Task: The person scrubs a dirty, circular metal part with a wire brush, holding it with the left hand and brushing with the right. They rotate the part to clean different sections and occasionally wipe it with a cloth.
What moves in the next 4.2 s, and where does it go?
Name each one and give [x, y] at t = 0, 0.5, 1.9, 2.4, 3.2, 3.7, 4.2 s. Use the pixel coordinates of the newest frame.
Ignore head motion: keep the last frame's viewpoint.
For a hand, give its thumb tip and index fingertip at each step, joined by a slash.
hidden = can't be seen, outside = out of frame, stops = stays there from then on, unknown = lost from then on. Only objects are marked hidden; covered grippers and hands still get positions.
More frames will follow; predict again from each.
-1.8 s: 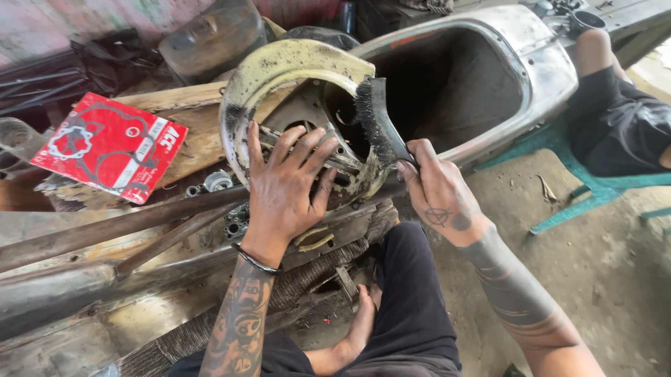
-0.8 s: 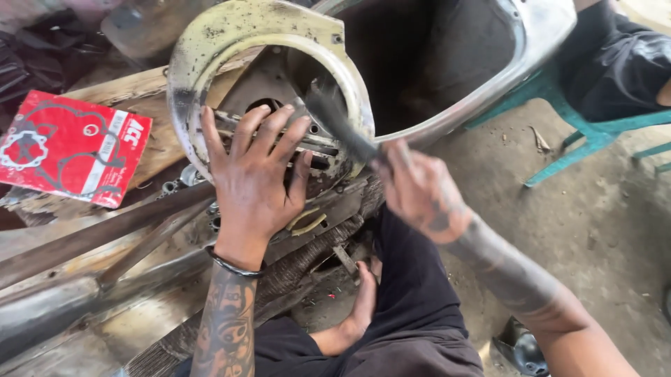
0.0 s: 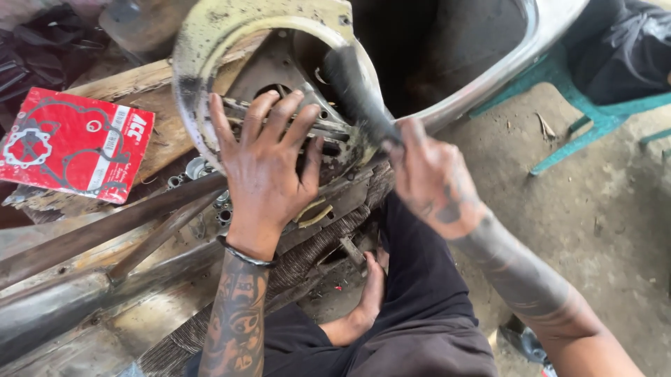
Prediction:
yellowish circular metal fan cover: [275, 89] [280, 86] [284, 82] [298, 81] [302, 75] [299, 83] [295, 81]
wire brush with red handle: [375, 117] [369, 135] [389, 93] [374, 127] [381, 102] [376, 126] [377, 127]
right hand: [387, 141]/[399, 139] [384, 156]/[394, 153] [388, 129]/[399, 137] [376, 152]/[392, 157] [379, 139]/[390, 142] [381, 154]/[385, 154] [381, 149]/[386, 151]

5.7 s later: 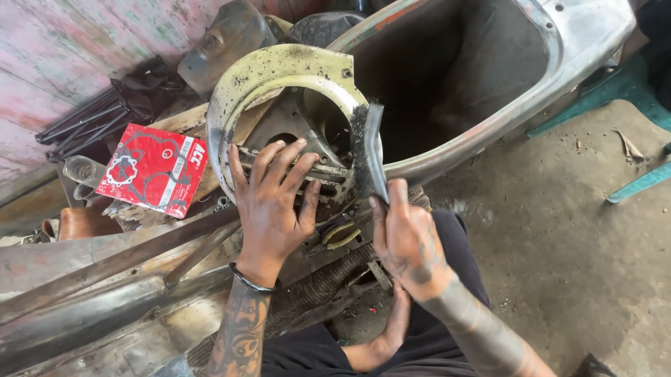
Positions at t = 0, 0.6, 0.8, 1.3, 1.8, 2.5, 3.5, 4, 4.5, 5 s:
wire brush with red handle: [373, 173] [372, 164] [362, 175] [364, 173] [364, 177] [357, 159] [387, 161] [386, 176] [381, 131] [387, 156]
right hand: [377, 193]/[382, 192] [377, 196]/[387, 192] [375, 199]/[379, 192] [374, 188]/[393, 170] [378, 204]/[387, 202] [384, 155]/[384, 155] [404, 111]/[385, 128] [411, 126]/[387, 144] [409, 116]/[386, 133] [395, 119]/[393, 132]

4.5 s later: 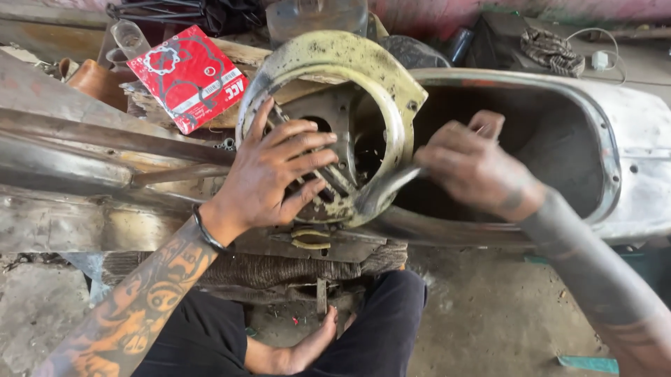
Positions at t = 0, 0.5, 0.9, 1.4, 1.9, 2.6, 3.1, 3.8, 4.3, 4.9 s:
yellowish circular metal fan cover: [328, 129] [329, 128] [333, 124] [335, 123] [332, 127] [336, 118] [338, 119] [329, 119] [324, 140] [319, 138]
wire brush with red handle: [407, 173] [397, 198] [416, 166] [397, 192] [379, 224] [392, 191] [397, 179] [477, 122] [499, 319] [422, 349]
left hand: [328, 184]/[337, 163] [328, 183]/[336, 163] [329, 186]/[338, 163] [329, 183]/[340, 160] [327, 182]/[337, 159] [328, 180]/[337, 159] [329, 183]/[337, 162] [326, 181]/[333, 155] [318, 188]/[288, 73] [285, 87]/[248, 60]
right hand: [440, 176]/[410, 177] [426, 170]/[417, 180] [442, 168]/[413, 170] [430, 168]/[417, 173] [435, 189]/[400, 185] [424, 186]/[404, 184] [415, 178]/[407, 175] [497, 128]/[491, 122] [475, 338]/[473, 327] outside/[440, 349]

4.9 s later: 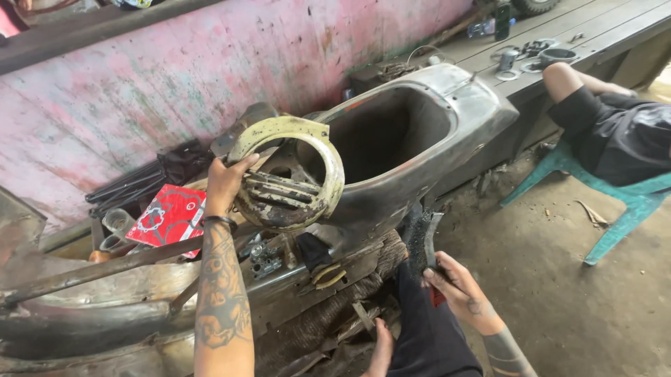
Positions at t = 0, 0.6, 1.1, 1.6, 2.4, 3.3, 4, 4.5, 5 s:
yellowish circular metal fan cover: [286, 173] [262, 270] [283, 359] [296, 376] [284, 357] [271, 349] [249, 346] [272, 330] [262, 335]
wire brush with red handle: [428, 258] [416, 290] [359, 334] [337, 360] [413, 280] [346, 336] [383, 340] [341, 371] [349, 352]
left hand: [254, 152]/[226, 157] [243, 313]/[177, 303] outside outside outside outside outside outside outside
right hand: [438, 279]/[436, 249] [414, 298]/[413, 302] [362, 355]/[365, 354] outside [399, 293]/[407, 302] [368, 367]/[365, 366] [393, 358]/[386, 356] outside/[352, 364] [361, 373]/[351, 354]

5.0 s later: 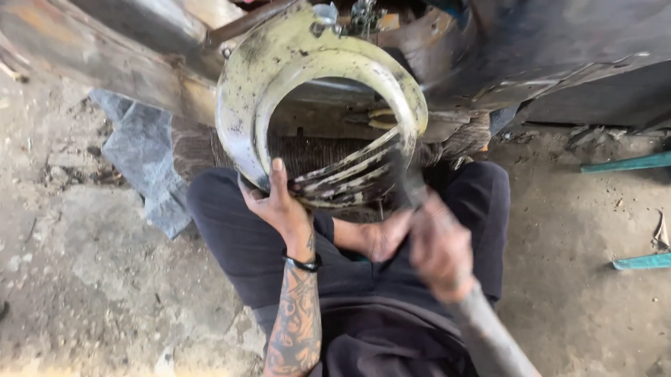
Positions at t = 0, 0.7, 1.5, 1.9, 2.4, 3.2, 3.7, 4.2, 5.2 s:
yellowish circular metal fan cover: [321, 113] [293, 126] [257, 131] [268, 126] [263, 144] [283, 140] [227, 130] [305, 116] outside
wire brush with red handle: [413, 191] [425, 233] [385, 226] [384, 196] [366, 235] [431, 217] [431, 233] [445, 203] [551, 171]
left hand: [281, 159]/[236, 162] [248, 173]/[248, 156] [278, 184]/[225, 177] [255, 187]/[241, 172] [246, 191]/[259, 150] [234, 193]/[213, 173] [188, 188]/[186, 193] [277, 133]/[241, 121] outside
right hand: [414, 218]/[416, 193] [433, 257]/[438, 224] [406, 258]/[409, 223] [390, 240]/[402, 206] [379, 265]/[387, 233] [444, 254]/[448, 215] [441, 255]/[440, 225] [453, 223]/[459, 194] [543, 190]/[566, 164]

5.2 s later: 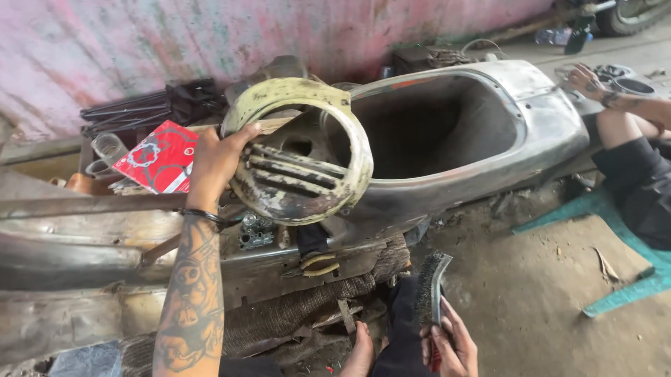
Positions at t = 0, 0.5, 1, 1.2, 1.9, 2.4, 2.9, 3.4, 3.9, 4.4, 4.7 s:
wire brush with red handle: [433, 309] [477, 228] [382, 131] [375, 135] [372, 160] [370, 176] [370, 186] [362, 192] [360, 188] [369, 179] [367, 163]
left hand: [257, 124]/[233, 129] [265, 122]/[219, 119] [284, 112]/[238, 108] [288, 117]/[238, 106] [274, 111]/[240, 108] stops
right hand: [432, 330]/[442, 299] [480, 254]/[487, 224] [395, 118]/[395, 120] [384, 129]/[390, 120] [375, 165]/[382, 153] [373, 174]/[375, 161] [374, 181]/[380, 167] [371, 169]/[380, 164] [375, 161]/[385, 162] [377, 155]/[392, 157] [367, 158]/[386, 157]

